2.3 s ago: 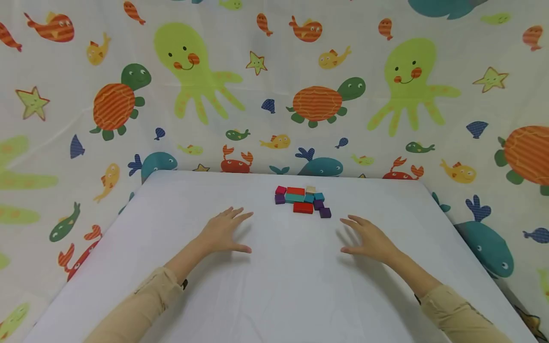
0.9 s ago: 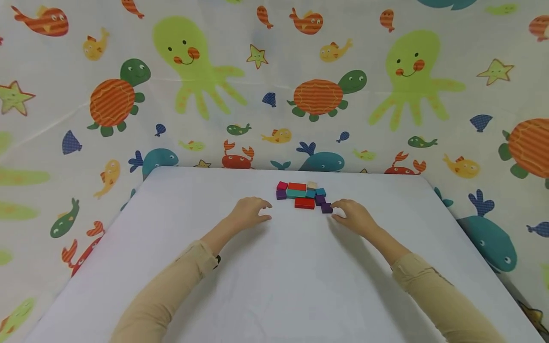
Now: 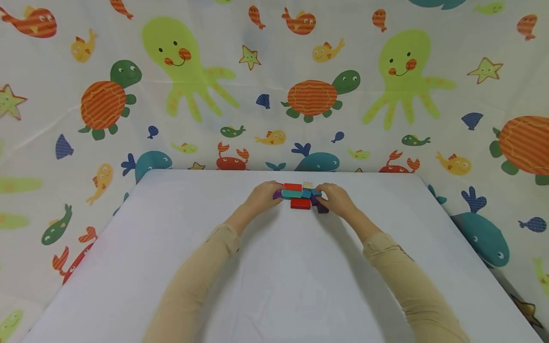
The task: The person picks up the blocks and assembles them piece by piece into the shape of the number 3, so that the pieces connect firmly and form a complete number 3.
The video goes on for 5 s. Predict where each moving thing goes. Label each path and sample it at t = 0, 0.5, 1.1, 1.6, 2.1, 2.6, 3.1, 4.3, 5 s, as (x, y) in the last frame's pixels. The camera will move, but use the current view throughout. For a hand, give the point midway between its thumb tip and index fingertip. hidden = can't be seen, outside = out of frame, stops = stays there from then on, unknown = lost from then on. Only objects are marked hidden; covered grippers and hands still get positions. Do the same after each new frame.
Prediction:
long teal block: (292, 193) (292, 193) (292, 193) (293, 194) (293, 193) (293, 193) (291, 193) (285, 195) (278, 201)
right hand: (312, 196) (308, 194) (305, 191) (302, 194) (303, 192) (302, 192) stops

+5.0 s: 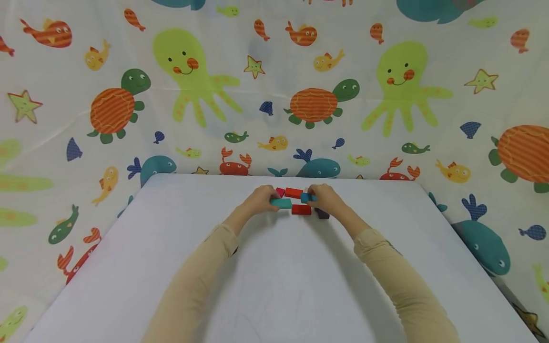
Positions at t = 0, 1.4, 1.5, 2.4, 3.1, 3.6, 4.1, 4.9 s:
long teal block: (280, 203) (273, 224) (273, 226) (274, 237) (282, 236) stops
small blue block: (306, 198) (307, 222) (307, 223) (305, 235) (301, 237) (299, 232) stops
left hand: (275, 205) (268, 226) (267, 228) (269, 239) (276, 238) stops
right hand: (303, 199) (303, 225) (303, 226) (302, 238) (296, 240) (293, 235) stops

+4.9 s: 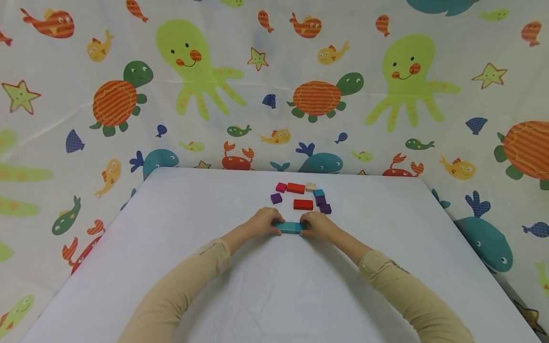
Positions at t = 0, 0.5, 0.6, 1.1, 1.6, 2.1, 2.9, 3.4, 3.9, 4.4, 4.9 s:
right hand: (295, 230) (294, 230) (294, 231) (293, 231) (292, 227) (292, 227) (295, 211) (304, 203) (313, 196) (312, 194) (313, 190)

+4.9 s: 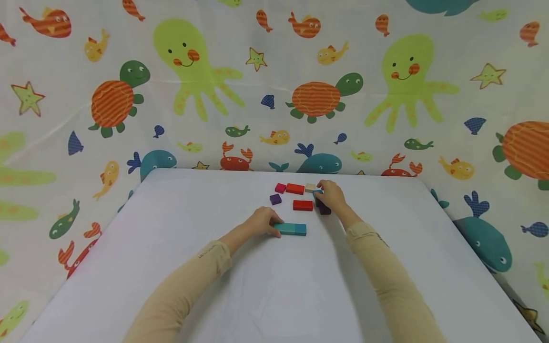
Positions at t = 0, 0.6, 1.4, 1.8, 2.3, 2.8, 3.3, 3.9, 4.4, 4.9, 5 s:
small blue block: (318, 192) (317, 192) (317, 193) (318, 193) (317, 193) (317, 191) (317, 190) (320, 188) (321, 198) (316, 210) (314, 212)
right hand: (312, 190) (311, 192) (316, 196) (316, 196) (316, 196) (314, 193) (315, 192) (316, 191) (317, 200) (312, 212) (311, 213)

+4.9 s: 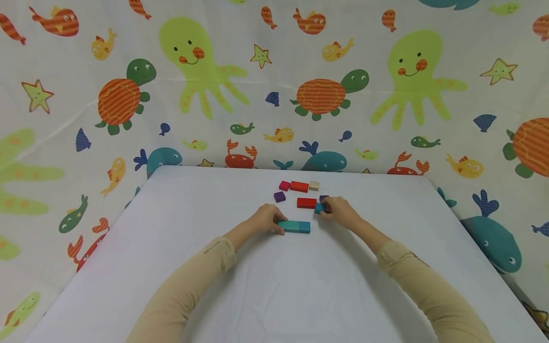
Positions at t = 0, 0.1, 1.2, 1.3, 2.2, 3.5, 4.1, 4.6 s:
small blue block: (320, 208) (318, 210) (312, 218) stops
right hand: (316, 210) (315, 211) (309, 220) (309, 220) (305, 219) (304, 219) (302, 225) (299, 230)

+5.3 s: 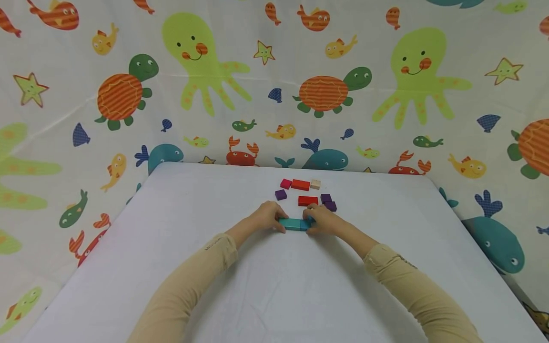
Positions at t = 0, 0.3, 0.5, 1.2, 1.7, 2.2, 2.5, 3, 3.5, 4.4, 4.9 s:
right hand: (301, 228) (302, 224) (307, 219) (311, 218) (307, 217) (299, 228) (298, 228) (300, 221) (318, 208) (329, 206) (330, 206)

